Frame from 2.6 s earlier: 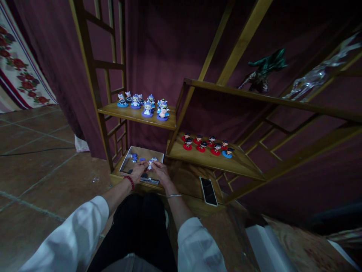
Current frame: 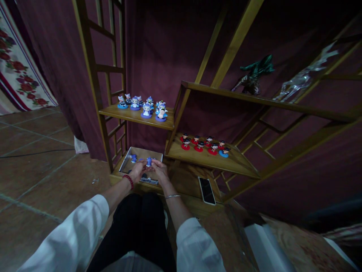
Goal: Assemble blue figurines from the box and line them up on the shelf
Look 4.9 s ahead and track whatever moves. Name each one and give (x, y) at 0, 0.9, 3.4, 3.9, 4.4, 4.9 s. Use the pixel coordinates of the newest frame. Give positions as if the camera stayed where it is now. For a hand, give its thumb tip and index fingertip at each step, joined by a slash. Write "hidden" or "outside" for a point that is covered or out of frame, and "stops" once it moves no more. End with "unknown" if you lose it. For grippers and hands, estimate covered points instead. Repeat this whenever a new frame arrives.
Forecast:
blue-haired figurine in white robe: (149, 162) (150, 163) (152, 168) stops
left hand: (149, 161)/(149, 162) (151, 167)/(152, 163) (144, 168)/(145, 167) stops
right hand: (151, 163)/(151, 161) (149, 165)/(150, 161) (150, 171)/(150, 169) stops

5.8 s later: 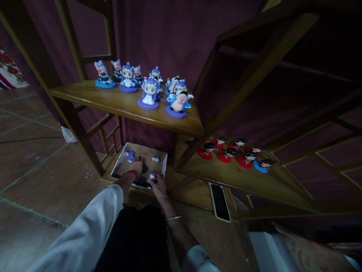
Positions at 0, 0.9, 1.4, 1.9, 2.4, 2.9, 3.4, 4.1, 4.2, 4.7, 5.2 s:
purple round base: hidden (141, 166) (145, 171) (144, 175) (144, 178) (145, 180) (146, 180) (146, 183) (146, 184) (147, 184) (147, 188)
left hand: (140, 165)/(144, 159) (142, 170)/(140, 163) (147, 177)/(148, 170) (147, 181)/(148, 172) (150, 184)/(149, 172) (150, 187)/(151, 172) (149, 186)/(150, 172) (150, 189)/(150, 176) (150, 190)/(151, 177) (151, 190)/(151, 180) (150, 191)/(150, 183)

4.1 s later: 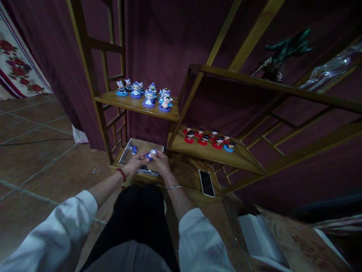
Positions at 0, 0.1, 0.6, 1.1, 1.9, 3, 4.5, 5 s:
left hand: (151, 161)/(152, 155) (152, 161)/(152, 155) (152, 161)/(152, 157) (152, 161)/(152, 157) (148, 160)/(149, 156) (146, 156)/(147, 155) (143, 157)/(144, 155) (142, 160)/(143, 157)
right hand: (151, 154)/(152, 152) (151, 154)/(152, 152) (151, 154)/(152, 151) (151, 155)/(152, 151) (149, 156)/(148, 151) (151, 155)/(148, 150) (147, 157)/(146, 150) (146, 159)/(145, 152)

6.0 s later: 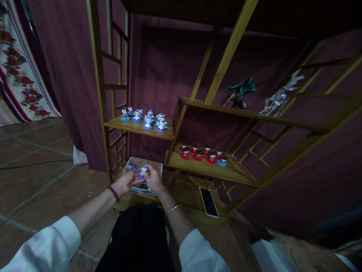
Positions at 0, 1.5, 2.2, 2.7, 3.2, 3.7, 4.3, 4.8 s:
blue-haired figurine in white robe: (144, 170) (144, 165) (143, 164) (143, 163) (145, 163) stops
purple round base: (142, 175) (143, 170) (143, 169) (143, 169) (145, 168) stops
left hand: (140, 175)/(138, 172) (140, 168)/(142, 166) (140, 168)/(142, 165) (140, 169)/(142, 166) (143, 170)/(144, 166) (145, 170)/(145, 166) stops

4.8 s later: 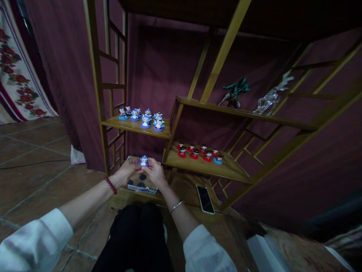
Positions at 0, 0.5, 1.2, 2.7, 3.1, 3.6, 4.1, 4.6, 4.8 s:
right hand: (142, 168)/(145, 160) (141, 167)/(145, 159) (141, 166)/(145, 159) (144, 167)/(147, 159) (145, 166)/(148, 159) (145, 166)/(148, 159) (144, 163)/(146, 156) (154, 155)/(153, 150) (159, 149)/(156, 145)

